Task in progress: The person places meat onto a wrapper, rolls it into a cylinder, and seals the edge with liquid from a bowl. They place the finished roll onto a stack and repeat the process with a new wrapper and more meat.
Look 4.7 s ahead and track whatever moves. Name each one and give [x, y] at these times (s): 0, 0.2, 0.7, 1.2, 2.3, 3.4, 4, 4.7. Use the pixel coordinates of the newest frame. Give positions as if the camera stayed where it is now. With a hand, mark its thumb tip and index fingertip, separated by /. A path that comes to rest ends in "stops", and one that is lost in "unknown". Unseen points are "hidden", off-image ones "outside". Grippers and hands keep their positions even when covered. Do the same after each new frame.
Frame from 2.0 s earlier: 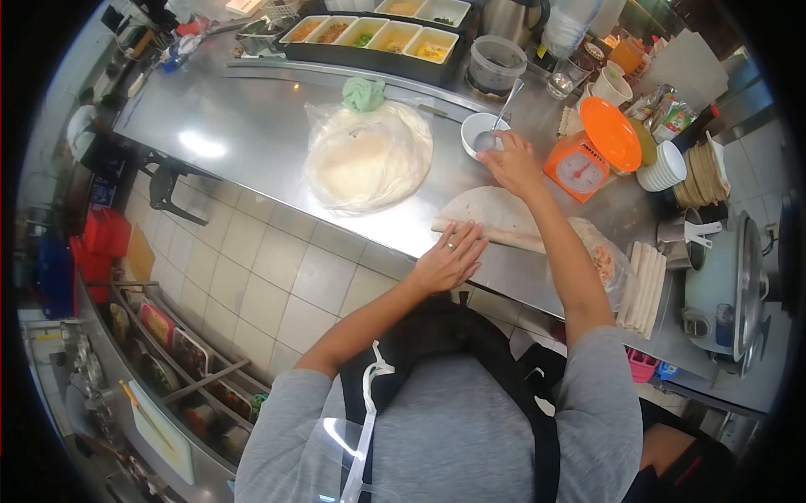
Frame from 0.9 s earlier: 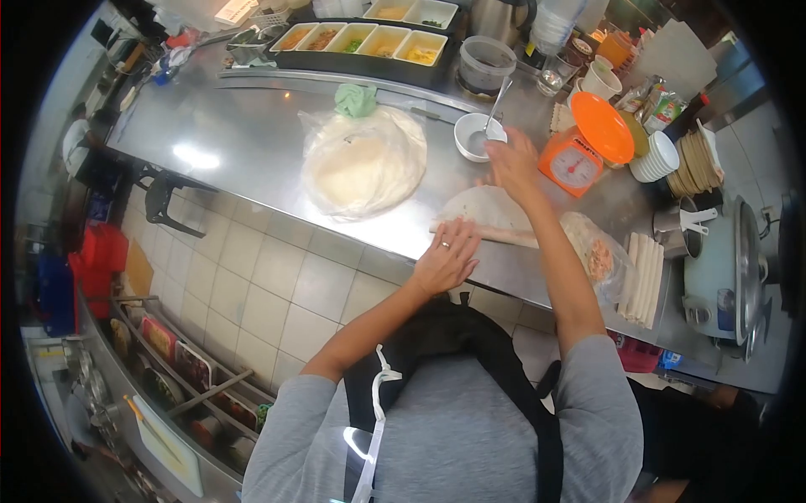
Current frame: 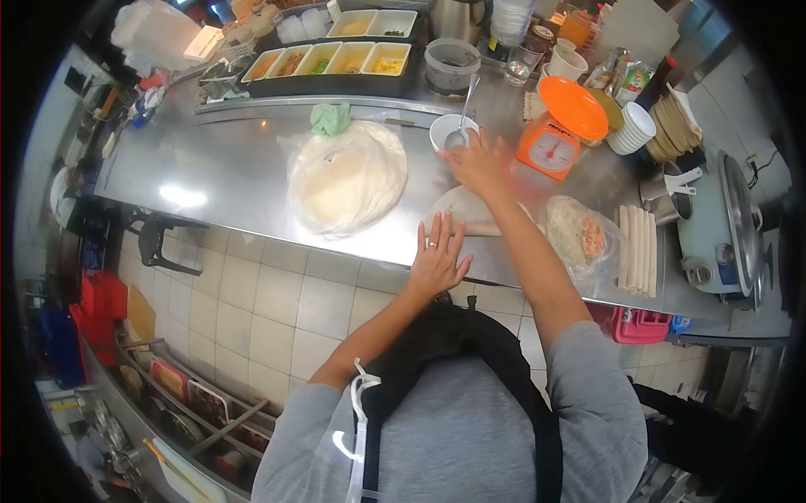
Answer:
right hand: [443, 155]/[455, 148] [476, 164]/[478, 158] [477, 191]/[505, 183] [464, 184]/[482, 172] [480, 206]/[513, 198] [538, 207]/[538, 190] [527, 212]/[525, 202] [487, 175]/[492, 167]

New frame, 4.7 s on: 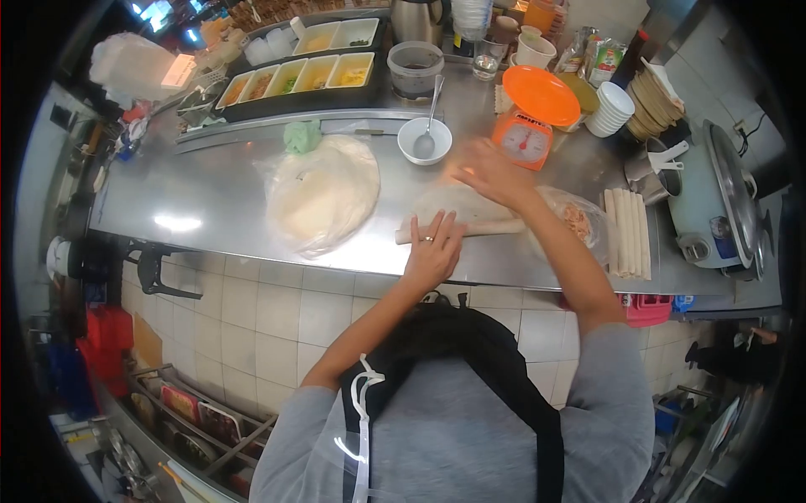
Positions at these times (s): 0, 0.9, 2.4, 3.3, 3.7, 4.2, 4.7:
long white spring roll in a thin wrapper: [462, 225] [458, 226] [457, 191] [469, 275] [462, 262] [419, 247] [430, 224]
left hand: [457, 247]/[460, 223] [445, 239]/[452, 222] [443, 195]/[445, 186] [454, 299]/[473, 279] [465, 290]/[471, 268] [431, 269]/[425, 245] [444, 229]/[431, 218]
right hand: [454, 176]/[460, 166] [477, 236]/[458, 215] [478, 194]/[455, 167] [489, 258]/[462, 211] [608, 144]/[623, 141] [687, 216]/[686, 234] [669, 182]/[667, 175]

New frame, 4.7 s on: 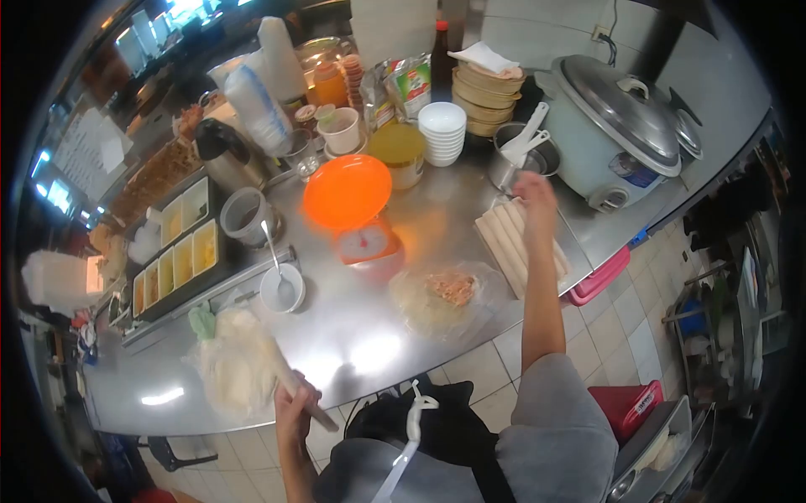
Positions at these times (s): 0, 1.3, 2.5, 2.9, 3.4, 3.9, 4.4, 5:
long white spring roll in a thin wrapper: [297, 385] [263, 388] [274, 403] [255, 376] [274, 368] [283, 384] [285, 383] [302, 434]
left hand: [306, 387]/[301, 374] [266, 369]/[267, 364] [283, 390]/[290, 383] [270, 353]/[268, 345] [291, 353]/[289, 343] [301, 366]/[304, 361] [304, 370]/[296, 362] [317, 418]/[320, 400]
right hand: [526, 182]/[522, 174] [269, 307]/[273, 299] [259, 353]/[260, 347] [248, 376]/[245, 371] [275, 372]/[258, 363] [280, 384]/[274, 376] [293, 388]/[286, 378] [301, 413]/[293, 404]

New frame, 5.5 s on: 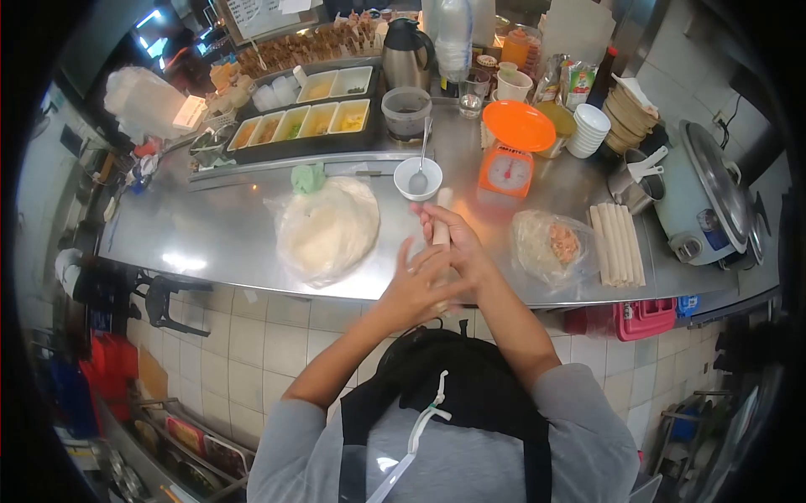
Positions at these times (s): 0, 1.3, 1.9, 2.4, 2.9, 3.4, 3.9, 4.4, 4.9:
long white spring roll in a thin wrapper: [441, 245] [373, 253] [409, 218] [409, 224] [412, 219] [417, 229] [412, 234] [412, 237] [417, 266]
left hand: [456, 310]/[467, 283] [390, 228]/[391, 235] [418, 223]/[408, 222] [428, 213]/[421, 215] [428, 216]/[427, 211] [446, 229]/[442, 233] [434, 237]/[426, 226] [434, 233]/[419, 221] [444, 253]/[441, 234]
right hand: [435, 204]/[417, 212] [412, 191]/[416, 184] [416, 195]/[422, 192] [410, 209]/[413, 204] [425, 221]/[420, 206] [435, 220]/[430, 210] [429, 232]/[426, 216] [424, 237]/[417, 228] [434, 238]/[420, 227]

